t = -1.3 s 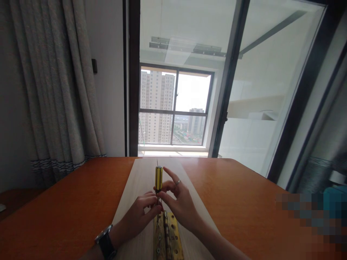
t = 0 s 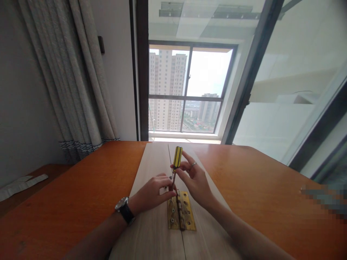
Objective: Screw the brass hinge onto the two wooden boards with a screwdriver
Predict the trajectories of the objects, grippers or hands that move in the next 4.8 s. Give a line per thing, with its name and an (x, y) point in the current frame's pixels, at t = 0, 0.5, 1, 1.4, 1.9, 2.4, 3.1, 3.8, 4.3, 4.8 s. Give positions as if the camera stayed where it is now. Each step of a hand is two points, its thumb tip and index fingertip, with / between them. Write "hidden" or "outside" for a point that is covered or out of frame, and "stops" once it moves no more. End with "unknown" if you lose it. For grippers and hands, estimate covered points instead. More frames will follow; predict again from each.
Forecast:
yellow and black screwdriver: (176, 166) (177, 169) (181, 168) (181, 166) (181, 166) (184, 167) (197, 158) (179, 175) (177, 178) (172, 187)
small metal screw: hidden hidden hidden (171, 201) (171, 199) (173, 196) (166, 172) hidden hidden hidden
left hand: (177, 195)/(174, 195) (177, 200)/(168, 200) (175, 195)/(171, 198) (175, 196)/(171, 199) (170, 197)/(172, 202) (174, 199)/(171, 201) (165, 174)/(167, 174) (165, 179)/(169, 182) stops
right hand: (177, 170)/(180, 151) (173, 172)/(174, 162) (178, 169)/(179, 152) (177, 167)/(179, 151) (177, 166)/(177, 154) (179, 165)/(180, 154) (195, 153)/(195, 147) (173, 177)/(170, 163) (171, 183)/(168, 173) (169, 193)/(161, 169)

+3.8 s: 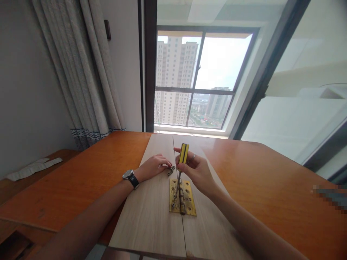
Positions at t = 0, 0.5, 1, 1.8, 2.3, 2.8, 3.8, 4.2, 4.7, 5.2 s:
yellow and black screwdriver: (182, 162) (181, 166) (175, 173) (177, 176) (172, 171) (172, 172) (168, 171) (170, 172) (170, 173) (172, 170)
left hand: (168, 168)/(172, 171) (169, 168)/(172, 171) (168, 167)/(172, 169) (171, 161)/(186, 155) (176, 168)/(176, 164) (167, 157)/(181, 158) (164, 166)/(174, 167) (167, 168)/(176, 167) (167, 169)/(174, 167) (166, 161)/(178, 161)
right hand: (176, 164)/(174, 151) (174, 169)/(172, 160) (171, 177)/(165, 155) (181, 177)/(171, 180) (180, 181)/(167, 177) (171, 182)/(170, 176) (172, 179)/(169, 184) (167, 182)/(170, 180) (171, 183)/(172, 180) (171, 177)/(168, 183)

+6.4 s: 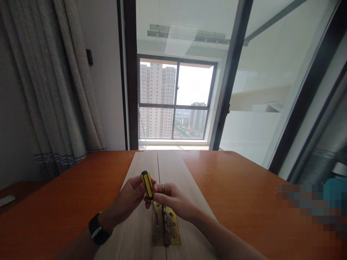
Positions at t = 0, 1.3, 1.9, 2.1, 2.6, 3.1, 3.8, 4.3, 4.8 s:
left hand: (144, 185)/(154, 185) (150, 199)/(156, 188) (153, 187)/(157, 190) (150, 191)/(155, 191) (151, 199)/(154, 189) (148, 192)/(158, 188) (142, 194)/(152, 188) (144, 198)/(147, 189) (140, 187)/(147, 184)
right hand: (153, 200)/(148, 207) (155, 202)/(155, 200) (151, 212)/(156, 199) (153, 205)/(150, 203) (155, 208)/(152, 203) (155, 203)/(157, 205) (153, 210)/(151, 202) (151, 209)/(146, 207) (153, 204)/(148, 203)

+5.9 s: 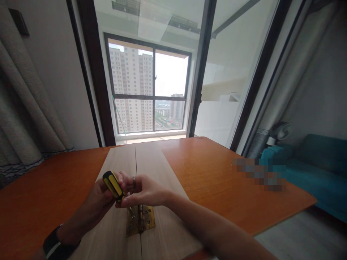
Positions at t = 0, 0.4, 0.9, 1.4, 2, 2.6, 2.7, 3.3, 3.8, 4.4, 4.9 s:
yellow and black screwdriver: (118, 193) (119, 189) (120, 188) (121, 187) (121, 188) (121, 185) stops
left hand: (110, 194)/(119, 186) (113, 186)/(125, 178) (117, 189)/(125, 181) (116, 182)/(129, 179) (118, 192)/(127, 179) (119, 181)/(130, 181) (120, 182)/(130, 182) (120, 190)/(128, 183) (121, 184)/(130, 182) (125, 187)/(131, 175) (123, 185)/(132, 179)
right hand: (122, 213)/(118, 198) (122, 199)/(119, 202) (122, 202)/(121, 199) (125, 193)/(125, 199) (121, 201)/(123, 189) (123, 192)/(122, 193) (123, 191)/(122, 193) (119, 202)/(125, 193) (124, 193)/(121, 195) (122, 198)/(121, 189) (123, 193)/(123, 192)

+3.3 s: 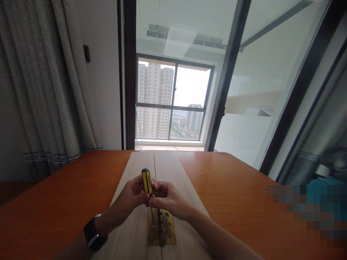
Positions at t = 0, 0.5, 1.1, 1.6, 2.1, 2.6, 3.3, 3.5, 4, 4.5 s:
left hand: (149, 196)/(153, 190) (150, 190)/(155, 189) (152, 193)/(155, 182) (151, 191)/(157, 186) (150, 193)/(156, 185) (148, 188)/(157, 191) (153, 195)/(156, 190) (151, 190)/(159, 191) (154, 195)/(159, 182) (151, 195)/(158, 193)
right hand: (147, 207)/(150, 199) (152, 199)/(146, 201) (151, 203)/(147, 194) (151, 199)/(149, 198) (151, 203)/(147, 198) (151, 198)/(148, 198) (150, 202)/(149, 199) (152, 199)/(149, 203) (153, 201)/(149, 202) (151, 198)/(148, 202)

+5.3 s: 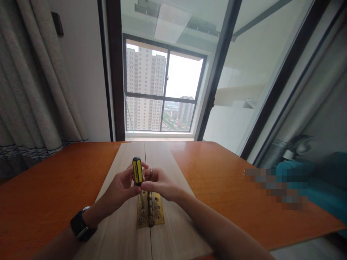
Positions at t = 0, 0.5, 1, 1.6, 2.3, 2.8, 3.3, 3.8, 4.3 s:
yellow and black screwdriver: (138, 180) (137, 178) (139, 174) (142, 175) (145, 176) stops
left hand: (142, 188)/(144, 179) (142, 183)/(146, 173) (143, 182)/(144, 172) (152, 189)/(149, 179) (149, 190)/(146, 195) (151, 194)/(148, 199) (150, 194)/(148, 200) (150, 195)/(148, 202) (151, 197)/(145, 203)
right hand: (141, 188)/(141, 186) (140, 179)/(142, 189) (143, 170)/(140, 167) (140, 178)/(140, 177) (144, 173)/(138, 173) (140, 180)/(140, 180) (144, 178)/(138, 178) (144, 181)/(140, 181) (146, 178)/(136, 183)

